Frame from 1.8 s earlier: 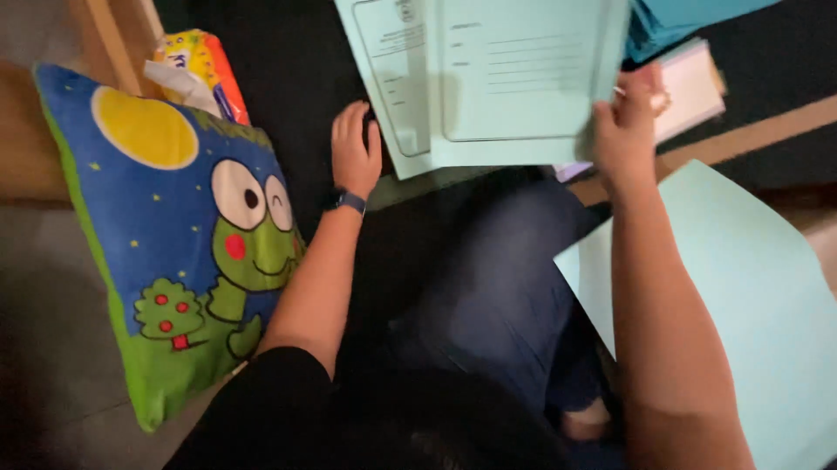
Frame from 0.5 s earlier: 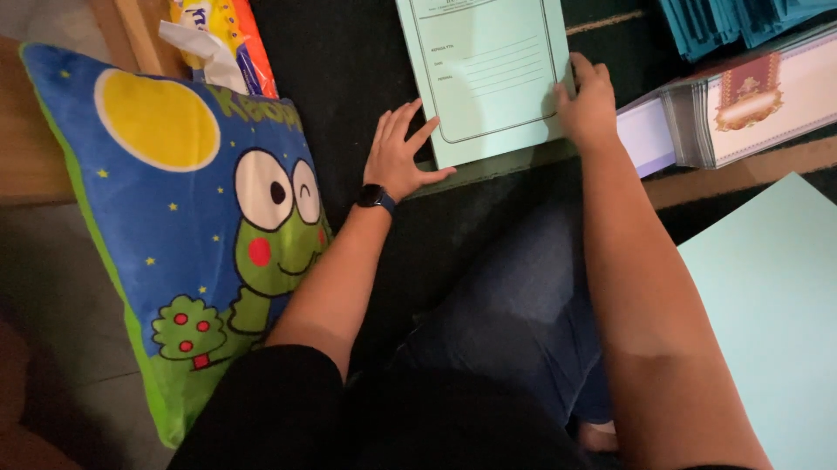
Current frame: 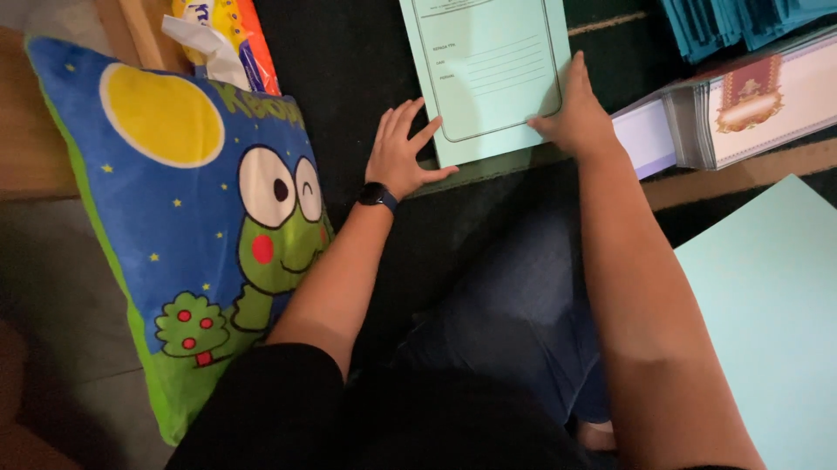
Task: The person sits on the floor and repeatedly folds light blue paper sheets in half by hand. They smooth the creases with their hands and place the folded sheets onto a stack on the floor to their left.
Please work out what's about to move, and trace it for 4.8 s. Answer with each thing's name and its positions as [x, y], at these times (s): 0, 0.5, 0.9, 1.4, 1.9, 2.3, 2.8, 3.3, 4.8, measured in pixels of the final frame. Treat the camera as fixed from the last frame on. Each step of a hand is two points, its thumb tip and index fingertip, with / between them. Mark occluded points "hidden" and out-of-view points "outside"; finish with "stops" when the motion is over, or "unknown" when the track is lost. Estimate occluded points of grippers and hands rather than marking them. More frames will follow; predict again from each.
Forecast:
light blue printed paper folder: [778, 313] [778, 313] [778, 313] [778, 313] [778, 313] [778, 313] [778, 313] [739, 342] [707, 304]
left hand: [456, 166]/[443, 119] [456, 167]/[442, 120] [457, 168]/[444, 122] [457, 167]/[446, 122] [457, 167]/[445, 122] [458, 170]/[446, 125] [457, 149]/[449, 117] outside outside
right hand: [530, 122]/[586, 52] [559, 147]/[577, 67] [556, 144]/[578, 68] [551, 145]/[579, 69] [563, 139]/[578, 69] [546, 146]/[584, 67] [691, 414]/[730, 385] outside outside

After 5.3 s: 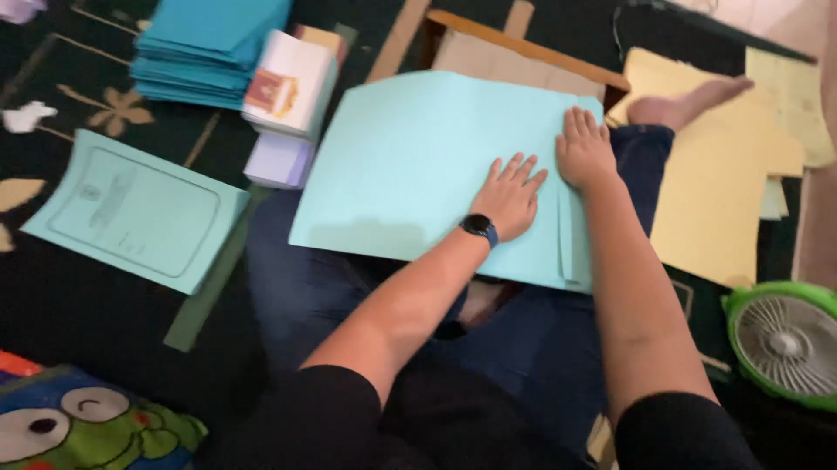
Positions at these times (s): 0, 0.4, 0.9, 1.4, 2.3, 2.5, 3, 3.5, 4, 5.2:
light blue printed paper folder: [447, 180] [487, 176] [491, 178] [478, 173] [496, 178] [518, 142] [484, 171] [507, 176] [490, 183] [472, 182]
left hand: [536, 193]/[547, 172] [535, 193]/[533, 161] [530, 196]/[533, 165] [526, 198]/[527, 166] [589, 198]/[576, 200] [630, 189]/[612, 194] [431, 179]/[418, 165] [408, 192]/[392, 174] [417, 204]/[403, 189] [465, 165]/[463, 135]
right hand: [557, 136]/[568, 112] [563, 168]/[573, 139] [563, 148]/[578, 120] [546, 236]/[572, 202] [600, 232]/[598, 224] [617, 233]/[632, 203] [531, 234]/[540, 216] [501, 234]/[535, 205] [501, 237]/[535, 207] [503, 162]/[522, 137]

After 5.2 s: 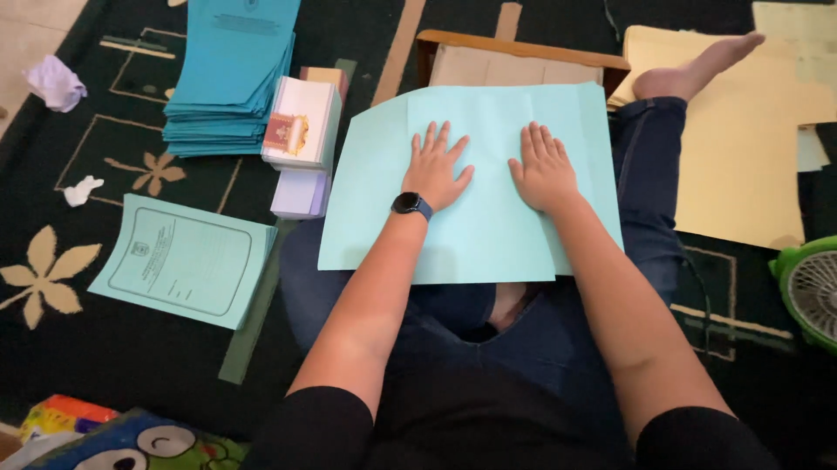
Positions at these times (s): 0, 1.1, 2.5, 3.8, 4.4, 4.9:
light blue printed paper folder: [484, 183] [480, 184] [478, 184] [480, 183] [480, 158] [460, 115]
left hand: [472, 168]/[466, 140] [462, 160]/[452, 130] [459, 156]/[445, 124] [471, 255]/[448, 205] [462, 243]/[464, 231] [448, 230]/[435, 262]
right hand: [509, 159]/[525, 132] [508, 185]/[524, 155] [509, 147]/[520, 121] [503, 156]/[517, 130] [586, 135]/[554, 125] [488, 205]/[488, 191]

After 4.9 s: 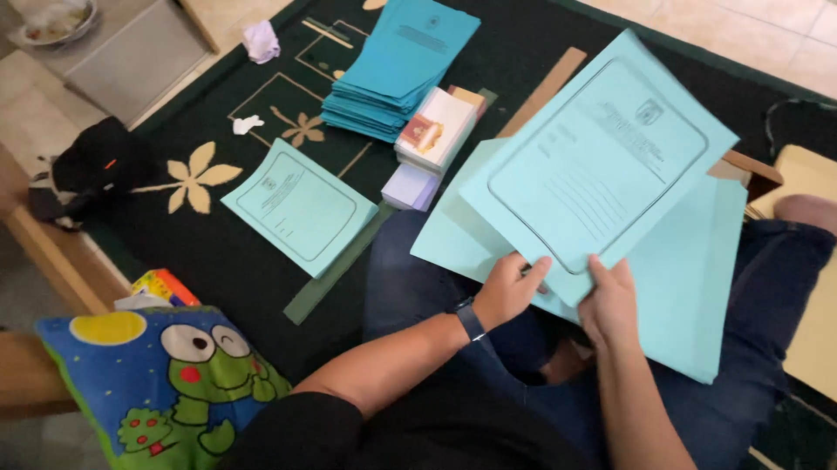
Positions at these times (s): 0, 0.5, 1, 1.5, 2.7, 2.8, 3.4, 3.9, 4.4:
light blue printed paper folder: [599, 167] [549, 226] [492, 167] [327, 161] [291, 209] [291, 209] [289, 209] [286, 210] [282, 203]
left hand: [550, 261]/[525, 285] [492, 258]/[492, 264] [423, 235]/[426, 243] [286, 267]/[274, 258] [316, 271]/[286, 254] stops
right hand: [591, 255]/[595, 243] [598, 275]/[605, 266] [541, 241]/[551, 247] [392, 172]/[388, 165] [356, 199]/[355, 197] [357, 200]/[356, 197] [356, 203]/[354, 190] [357, 217]/[338, 194] [364, 227]/[346, 193]

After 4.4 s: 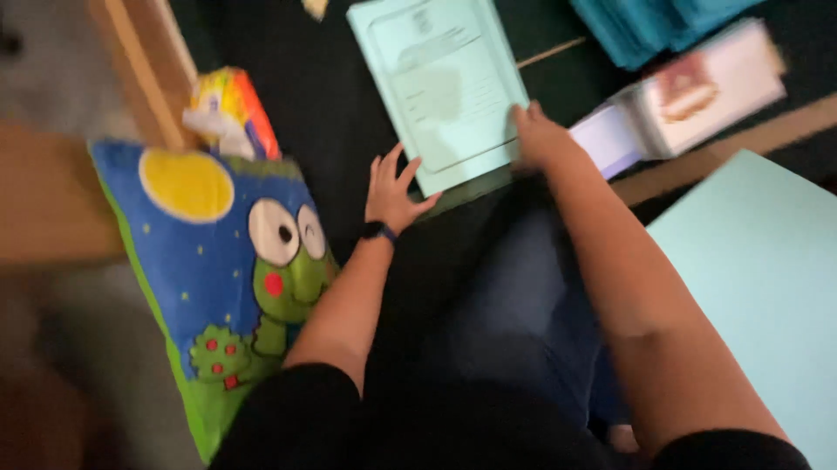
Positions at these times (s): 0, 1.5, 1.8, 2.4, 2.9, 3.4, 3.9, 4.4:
light blue printed paper folder: [442, 89] [484, 119] stops
light blue printed paper folder: [765, 281] outside [834, 388] [813, 363] [804, 356] [778, 342] [751, 321] [760, 332]
left hand: [438, 194]/[418, 161] outside outside outside outside outside outside outside
right hand: [515, 170]/[516, 111] outside outside outside outside outside outside outside

